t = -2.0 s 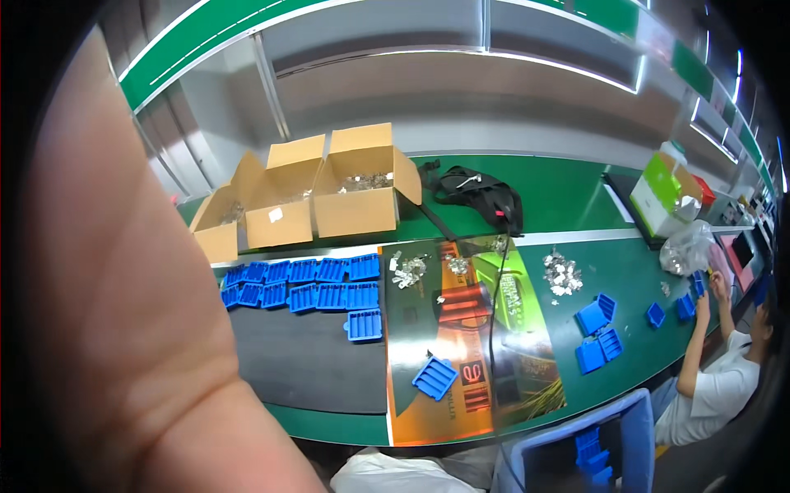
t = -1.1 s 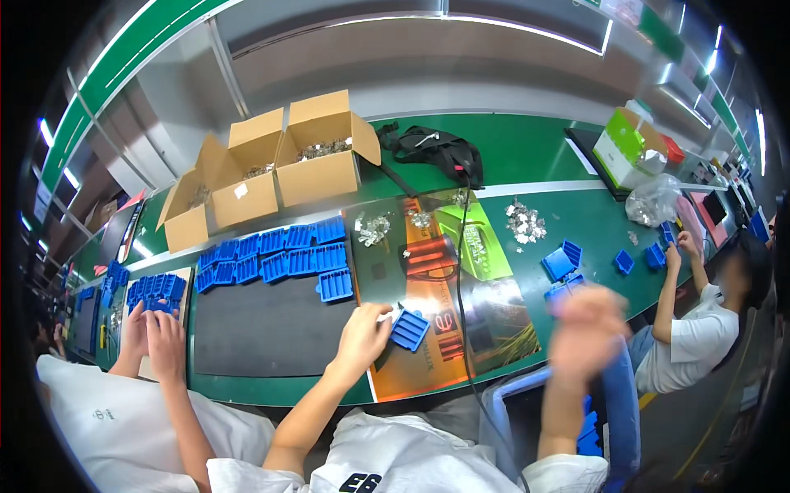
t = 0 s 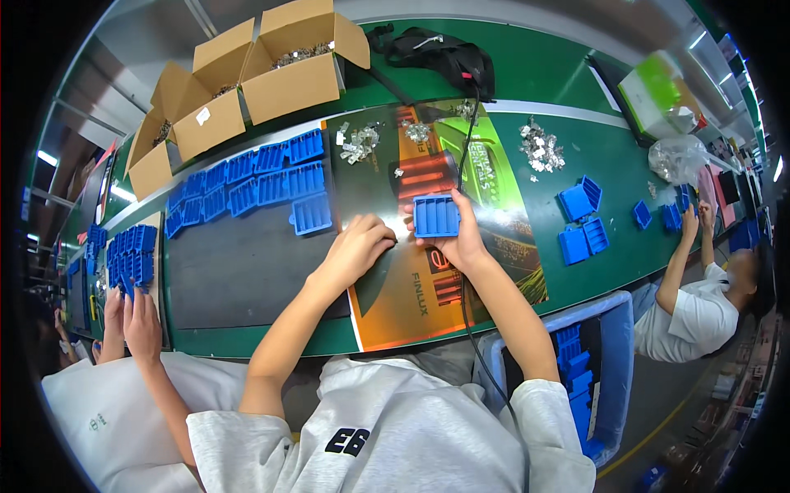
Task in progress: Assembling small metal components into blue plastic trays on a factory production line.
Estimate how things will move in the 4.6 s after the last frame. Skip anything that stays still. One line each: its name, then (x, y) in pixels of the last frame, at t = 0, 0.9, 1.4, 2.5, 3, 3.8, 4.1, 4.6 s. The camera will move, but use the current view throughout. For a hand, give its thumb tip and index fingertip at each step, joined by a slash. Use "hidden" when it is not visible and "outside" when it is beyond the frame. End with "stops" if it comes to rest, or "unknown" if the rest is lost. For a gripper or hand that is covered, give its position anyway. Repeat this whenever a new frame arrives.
blue plastic slotted tray: (436, 216) (425, 226) (427, 221) (431, 222) (422, 222) (407, 239) (405, 243) (404, 246)
small metal spring contact: hidden (388, 221) (394, 221) (400, 225) (384, 209) (372, 225) hidden hidden
left hand: (389, 242)/(391, 235) (380, 215)/(384, 201) (386, 216)/(390, 214) (396, 226)/(397, 223) (378, 213)/(377, 208) (386, 221)/(384, 217) (391, 225)/(389, 220) (396, 230)/(394, 221)
right hand: (459, 187)/(416, 201) (435, 204)/(408, 211) (435, 204)/(412, 205) (436, 205)/(420, 208) (435, 201)/(408, 207) (426, 214)/(397, 220) (422, 217)/(394, 223) (418, 222)/(395, 227)

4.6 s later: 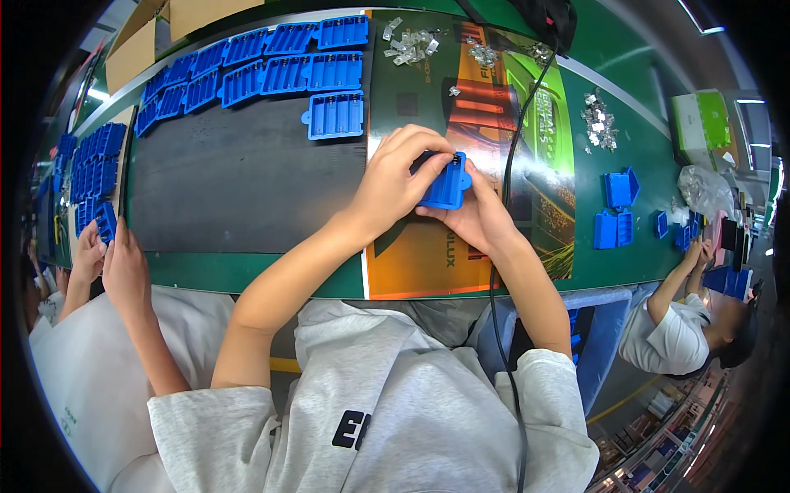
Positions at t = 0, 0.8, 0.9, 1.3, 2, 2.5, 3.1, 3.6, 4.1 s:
blue plastic slotted tray: (443, 181) (448, 193) (448, 193) (455, 170) (479, 145) (477, 144) (450, 166) (447, 168) (464, 177)
small metal contact plate: hidden hidden hidden hidden hidden (460, 87) (448, 141) hidden hidden
left hand: (446, 162)/(445, 149) (454, 177)/(455, 163) (454, 177)/(455, 163) (433, 114)/(437, 106) (418, 39)/(427, 38) (459, 83)/(459, 76) (441, 143)/(446, 135) (449, 145)/(449, 132) (455, 159)/(452, 154)
right hand: (473, 159)/(438, 156) (467, 171)/(442, 175) (468, 169)/(444, 175) (484, 153)/(454, 149) (507, 135)/(476, 131) (499, 139)/(472, 135) (468, 160)/(448, 153) (466, 161)/(447, 153) (467, 158)/(460, 160)

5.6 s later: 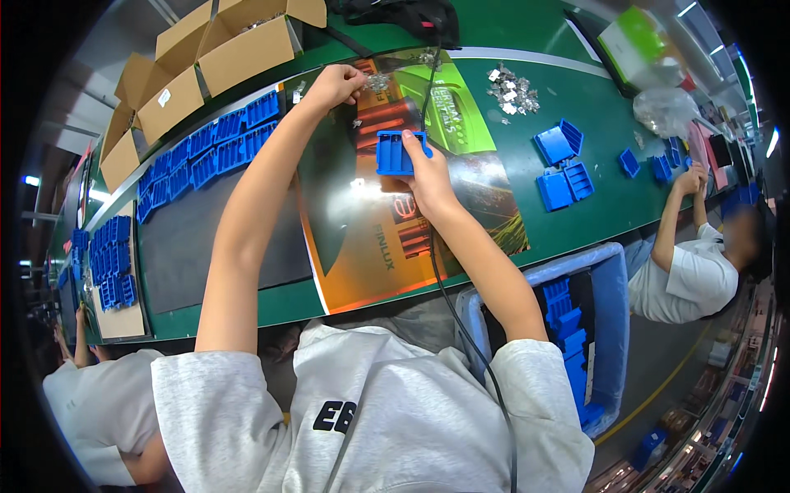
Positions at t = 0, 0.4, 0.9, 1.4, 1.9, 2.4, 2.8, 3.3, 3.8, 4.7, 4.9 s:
blue plastic slotted tray: (400, 153) (368, 176) (360, 184) (358, 185) (357, 178) (354, 180) (351, 177) (352, 181) (350, 188) (608, 203) (626, 224)
small metal contact tab: (368, 80) (345, 158) (342, 170) (348, 166) (347, 174) (345, 173) (346, 176) (347, 179) hidden hidden hidden
left hand: (366, 80)/(363, 85) (339, 159)/(341, 153) (337, 174)/(338, 166) (339, 173)/(342, 165) (336, 173)/(348, 171) (337, 172)/(350, 168) (334, 171)/(348, 166) (337, 169)/(347, 164) (337, 173)/(349, 166) (339, 181)/(346, 168) (339, 179)/(346, 169)
right hand: (409, 131)/(397, 142) (380, 158)/(367, 164) (373, 170)/(364, 175) (370, 174)/(362, 174) (365, 189)/(368, 163) (370, 198)/(364, 169) (374, 194)/(370, 163) (361, 200)/(362, 168) (350, 207)/(362, 176) (616, 208)/(605, 203) (631, 221)/(622, 221)

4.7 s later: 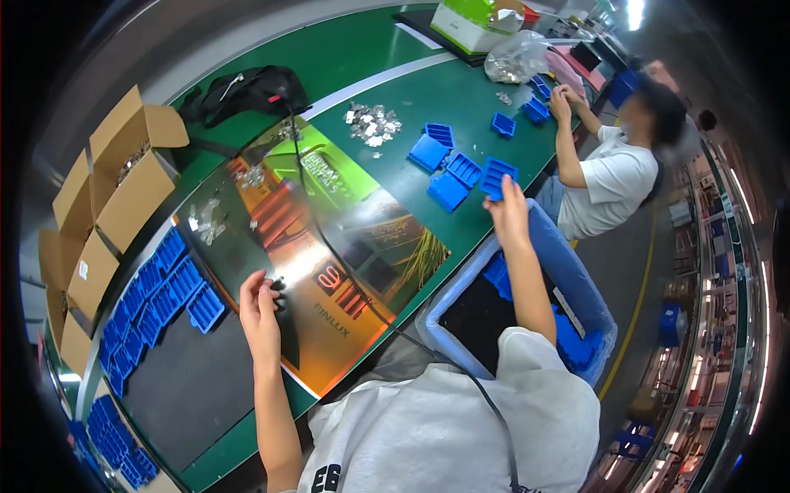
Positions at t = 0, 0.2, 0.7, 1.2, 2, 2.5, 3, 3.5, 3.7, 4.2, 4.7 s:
blue plastic slotted tray: (497, 179) (525, 181) (521, 132) stops
blue plastic slotted tray: (463, 170) (463, 170) (463, 170) (460, 170) (267, 271) (257, 271) (261, 271) (272, 274) (262, 273) (298, 275) (277, 280)
left hand: (265, 285)/(264, 271) (264, 284)/(265, 272) (245, 288)/(249, 277) (251, 288)/(256, 277) (271, 275)/(270, 270) (279, 279)/(279, 271) (266, 279)/(277, 276) (291, 282)/(298, 277) (282, 278)/(299, 276) (295, 283)/(294, 277) (271, 280)/(269, 280)
right hand: (508, 176)/(497, 177) (529, 175)/(522, 179) (519, 145)/(521, 145) (457, 172)/(470, 151) (280, 253)/(276, 262) (289, 254)/(285, 262) (292, 244)/(289, 253) (298, 231)/(285, 242) (290, 260)/(279, 237) (308, 215)/(287, 232) (286, 262)/(278, 258)

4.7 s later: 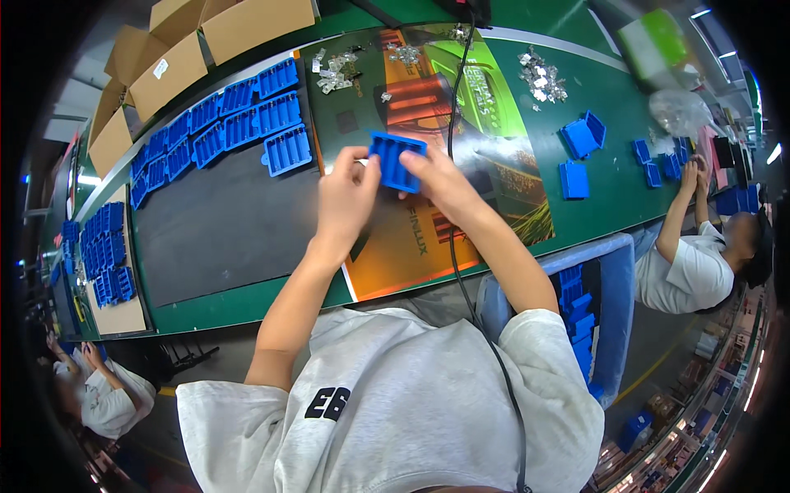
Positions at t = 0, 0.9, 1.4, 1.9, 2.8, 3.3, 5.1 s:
blue plastic slotted tray: (397, 161) (430, 120) (417, 118) (413, 117) (395, 159) (399, 160) (431, 158)
small metal spring contact: hidden hidden hidden hidden (370, 164) hidden (387, 159)
left hand: (377, 160)/(372, 159) (431, 24)/(434, 20) (435, 31)/(433, 28) (423, 27)/(422, 27) (364, 155)/(368, 152) (374, 163)/(375, 160) (378, 155)/(383, 155)
right hand: (409, 149)/(397, 142) (482, 101)/(436, 104) (474, 101)/(432, 102) (464, 99)/(426, 104) (428, 133)/(399, 138) (430, 133)/(407, 138) (438, 134)/(408, 138)

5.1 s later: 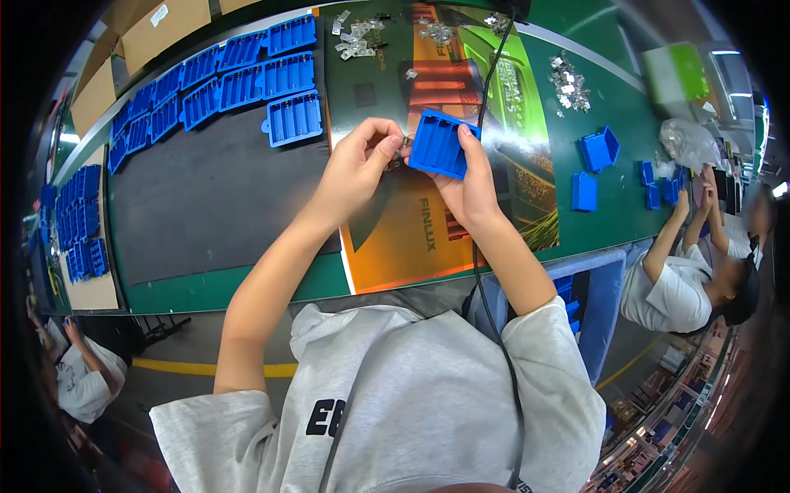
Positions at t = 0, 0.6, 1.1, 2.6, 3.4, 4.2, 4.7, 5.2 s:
blue plastic slotted tray: (443, 145) (439, 143) (404, 171) (428, 159) (417, 158) (437, 143) (422, 147) (416, 132)
left hand: (398, 137)/(401, 137) (397, 136)/(401, 135) (396, 135)/(393, 130) (381, 134)/(394, 130) (420, 138)/(420, 129) (556, 390)/(583, 327) (556, 484)/(600, 417) (525, 178)/(513, 166)
right hand: (467, 125)/(430, 123) (466, 124)/(426, 124) (439, 142)/(392, 143) (452, 137)/(412, 145) (440, 137)/(416, 142) (464, 124)/(425, 135) (448, 127)/(412, 143) (473, 116)/(446, 121)

